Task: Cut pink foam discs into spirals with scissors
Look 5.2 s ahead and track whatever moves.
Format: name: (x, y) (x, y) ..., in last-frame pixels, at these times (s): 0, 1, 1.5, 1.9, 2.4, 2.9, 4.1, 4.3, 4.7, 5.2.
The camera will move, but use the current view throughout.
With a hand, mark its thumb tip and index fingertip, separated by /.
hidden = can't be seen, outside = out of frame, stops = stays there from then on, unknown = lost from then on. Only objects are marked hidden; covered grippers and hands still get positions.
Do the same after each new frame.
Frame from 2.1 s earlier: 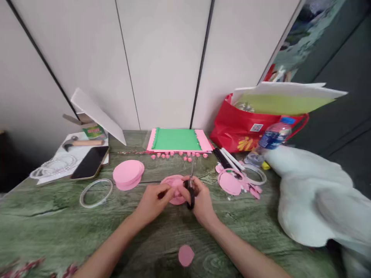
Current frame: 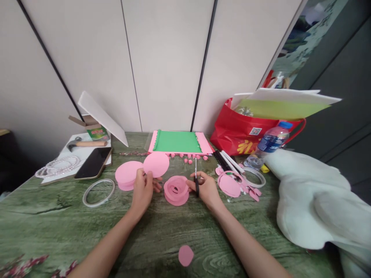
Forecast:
black-handled scissors: (196, 179) (197, 183) (181, 200) (183, 197) stops
pink foam disc: (156, 164) (174, 173) (166, 168) (165, 172) (165, 172) (168, 173) (169, 174) (169, 174) (170, 171) (171, 169)
pink foam spiral: (176, 188) (184, 181) stops
left hand: (153, 171)/(151, 174) (175, 185)/(175, 187) (170, 180)/(171, 191) (173, 184)/(173, 200) (174, 185)/(172, 202) (174, 187)/(171, 203) (174, 187)/(169, 203) (174, 187)/(169, 201) (173, 186)/(166, 201) (171, 183)/(168, 197)
right hand: (185, 180)/(190, 178) (183, 184)/(189, 178) (168, 210)/(174, 197) (172, 205)/(175, 195) (173, 204)/(176, 197) (174, 205)/(176, 196) (173, 206)/(176, 196) (173, 204)/(177, 195) (176, 204)/(178, 196) (173, 203)/(177, 199)

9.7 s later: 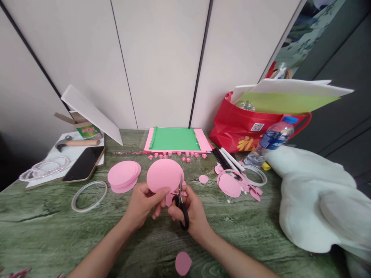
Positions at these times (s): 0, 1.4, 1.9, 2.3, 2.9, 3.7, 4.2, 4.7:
left hand: (170, 189)/(164, 204) (169, 190)/(163, 202) (170, 190)/(165, 202) (168, 188)/(161, 200) (170, 190)/(163, 202) (169, 190)/(162, 200) (169, 187)/(160, 196) (170, 190)/(163, 201)

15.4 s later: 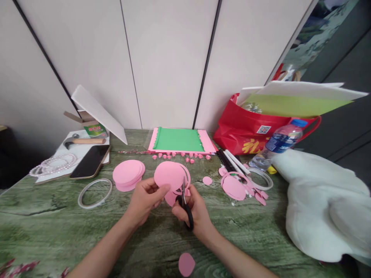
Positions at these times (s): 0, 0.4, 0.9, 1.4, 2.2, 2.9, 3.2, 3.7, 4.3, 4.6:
left hand: (172, 186)/(165, 193) (170, 181)/(167, 190) (174, 190)/(168, 201) (173, 189)/(167, 198) (172, 185)/(169, 194) (175, 189)/(171, 201) (175, 189)/(170, 200) (174, 188)/(169, 197) (176, 192)/(171, 201) (176, 191)/(171, 201)
right hand: (171, 207)/(179, 192) (165, 215)/(173, 195) (165, 215)/(178, 183) (167, 214)/(177, 185) (167, 213)/(174, 189) (171, 211)/(180, 179) stops

